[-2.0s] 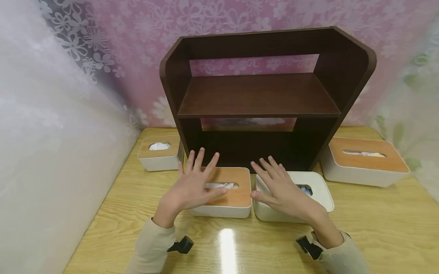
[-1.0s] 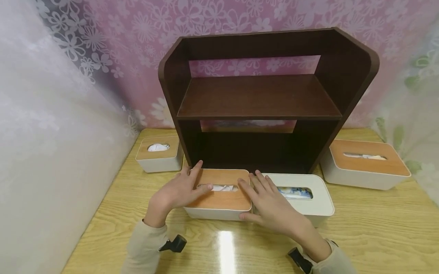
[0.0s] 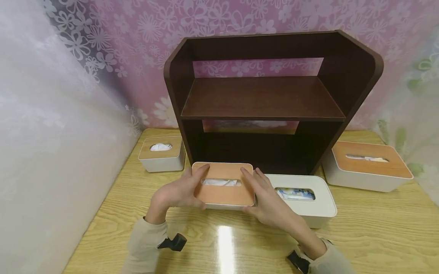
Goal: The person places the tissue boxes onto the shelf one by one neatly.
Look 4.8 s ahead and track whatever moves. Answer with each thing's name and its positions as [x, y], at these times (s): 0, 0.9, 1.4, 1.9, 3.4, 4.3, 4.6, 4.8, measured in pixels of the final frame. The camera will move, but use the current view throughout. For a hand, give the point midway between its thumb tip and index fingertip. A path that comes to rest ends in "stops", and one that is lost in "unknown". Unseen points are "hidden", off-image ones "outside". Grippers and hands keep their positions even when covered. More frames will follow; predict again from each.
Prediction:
white tissue box with orange wooden lid: [223, 186] [227, 170] [227, 168] [228, 163] [229, 154] [229, 150] stops
left hand: [213, 185] [218, 172] [216, 167] [215, 160] [214, 156] [213, 157] [212, 161] [212, 161]
right hand: [246, 188] [251, 174] [252, 169] [253, 161] [251, 154] stops

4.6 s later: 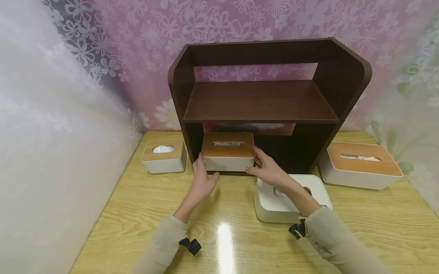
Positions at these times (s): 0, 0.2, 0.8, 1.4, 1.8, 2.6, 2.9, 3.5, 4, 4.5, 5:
all-white tissue box: [292, 199] [292, 199] [292, 199] [292, 199] [292, 199] [292, 198] [293, 198] [289, 190] [286, 182] [285, 178] [285, 174]
left hand: [213, 162] [213, 162] [212, 161] [236, 170] [258, 183] [264, 189] [266, 191] [267, 188] [263, 179] [262, 173] [264, 169]
right hand: [254, 156] [253, 154] [261, 155] [293, 168] [316, 178] [327, 196] [328, 200] [323, 195] [317, 188] [316, 183] [316, 179]

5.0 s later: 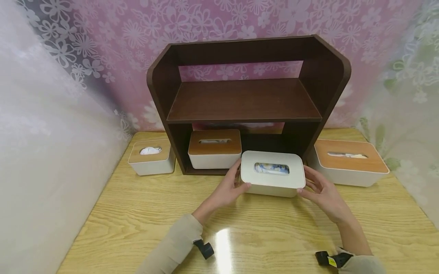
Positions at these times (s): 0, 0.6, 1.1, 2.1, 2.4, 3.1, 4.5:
all-white tissue box: [272, 174] [272, 170] [272, 170] [270, 163] [269, 160] [269, 157] [267, 153]
left hand: [252, 169] [250, 172] [251, 180] [251, 177] stops
right hand: [303, 177] [305, 175] [306, 176] [303, 176] [301, 176] [296, 173] [283, 175]

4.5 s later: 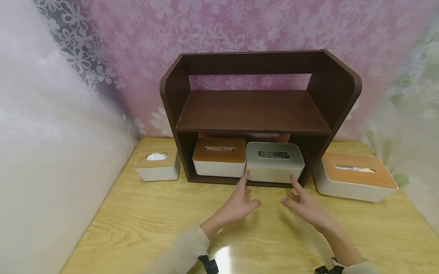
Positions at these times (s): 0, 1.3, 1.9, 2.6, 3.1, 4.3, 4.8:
small tissue box with bamboo lid: [158, 163] [158, 163] [158, 163] [158, 163] [156, 162] [148, 176] [141, 170]
left hand: [258, 184] [191, 194] [152, 176] [142, 171] [145, 170] [140, 185] [130, 184]
right hand: [290, 185] [203, 190] [179, 184] [176, 175] [176, 174] [172, 182] [170, 183]

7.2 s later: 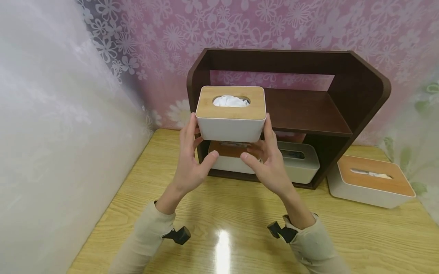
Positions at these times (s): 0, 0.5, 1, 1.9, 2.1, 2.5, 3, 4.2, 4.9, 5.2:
small tissue box with bamboo lid: [231, 113] [232, 108] [232, 105] [234, 98] [234, 96] [235, 93] stops
left hand: [210, 132] [214, 124] [214, 119] [219, 113] [220, 111] [222, 107] [220, 105] [242, 159] [317, 198] [331, 198]
right hand: [260, 135] [259, 127] [259, 124] [258, 114] [258, 112] [260, 107] [258, 106] [329, 164] [395, 169] [387, 172]

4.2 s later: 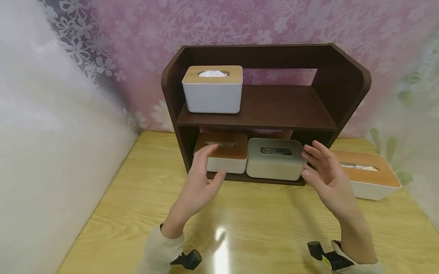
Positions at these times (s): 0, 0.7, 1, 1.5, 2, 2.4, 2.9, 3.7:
large tissue box with wooden lid: [361, 174] [361, 174] [361, 174] [361, 174] [361, 174] [361, 174] [359, 173] [368, 179]
left hand: [226, 157] [304, 193] [317, 191] [334, 191] [335, 187] [334, 187] [335, 185] [348, 192]
right hand: [314, 157] [378, 158] [371, 161] [380, 166] [395, 174] [394, 180] [386, 182] [400, 184]

